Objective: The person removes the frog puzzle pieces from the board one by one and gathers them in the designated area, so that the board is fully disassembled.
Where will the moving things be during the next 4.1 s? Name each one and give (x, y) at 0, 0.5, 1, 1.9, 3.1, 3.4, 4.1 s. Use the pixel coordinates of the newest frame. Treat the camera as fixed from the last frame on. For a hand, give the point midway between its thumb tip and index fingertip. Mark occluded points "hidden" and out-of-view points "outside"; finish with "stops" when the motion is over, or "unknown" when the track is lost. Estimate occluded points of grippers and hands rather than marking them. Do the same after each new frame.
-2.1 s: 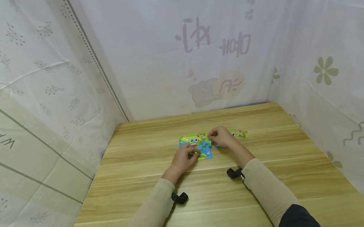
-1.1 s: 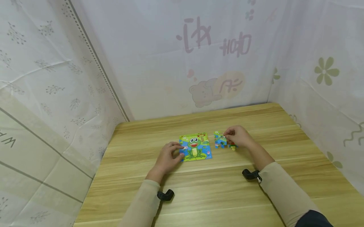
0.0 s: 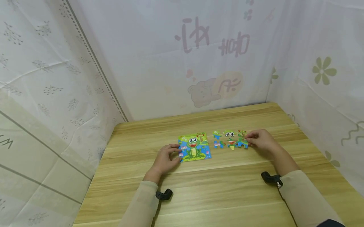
right hand: (244, 140) (246, 141) (246, 141) (245, 140) (204, 141) (194, 145) (186, 153)

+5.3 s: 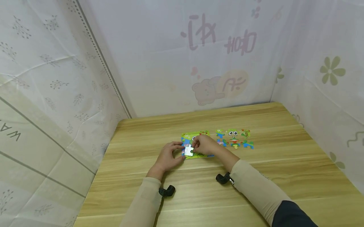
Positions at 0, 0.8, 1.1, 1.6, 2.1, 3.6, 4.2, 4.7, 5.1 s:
blue corner puzzle piece with lily pad edge: (189, 151) (190, 150) (190, 150) (194, 149) (204, 148) (223, 150) (224, 154) stops
right hand: (189, 151) (190, 150) (190, 150) (196, 148) (204, 147) (223, 148) (225, 153) stops

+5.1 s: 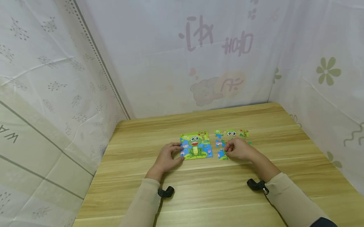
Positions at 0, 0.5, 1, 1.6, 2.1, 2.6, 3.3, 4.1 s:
right hand: (223, 154) (223, 154) (221, 152) (210, 150) (201, 152) (194, 152) stops

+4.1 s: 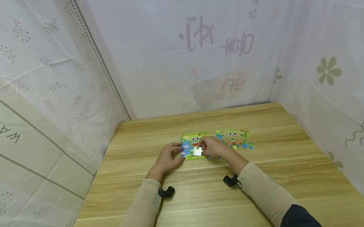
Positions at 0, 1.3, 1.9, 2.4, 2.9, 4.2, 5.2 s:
green frog belly puzzle piece: (197, 151) (202, 150) (210, 148) (221, 147) (230, 149) (236, 154) (235, 157)
right hand: (196, 151) (203, 150) (212, 149) (223, 148) (233, 150) (240, 155) (236, 153)

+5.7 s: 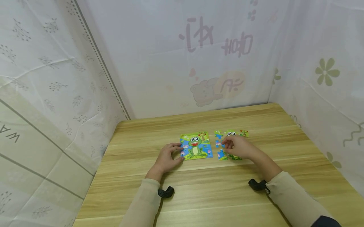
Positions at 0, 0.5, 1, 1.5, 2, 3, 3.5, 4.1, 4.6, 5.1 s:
blue corner puzzle piece with pink lotus: (208, 153) (208, 153) (208, 153) (206, 152) (206, 153) (206, 153) (207, 152) (207, 151) (213, 149) (226, 148)
right hand: (220, 150) (208, 150) (200, 153) (200, 152) (201, 153) (201, 151) (201, 147) (203, 145) (212, 144) (225, 144)

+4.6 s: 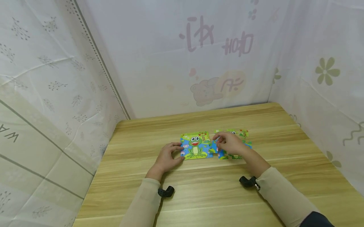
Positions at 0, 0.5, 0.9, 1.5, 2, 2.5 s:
blue corner puzzle piece with pink lotus: (213, 149) (225, 148) (235, 148) (248, 152) (251, 154) hidden
right hand: (212, 144) (225, 144) (235, 144) (250, 148) (251, 151) unknown

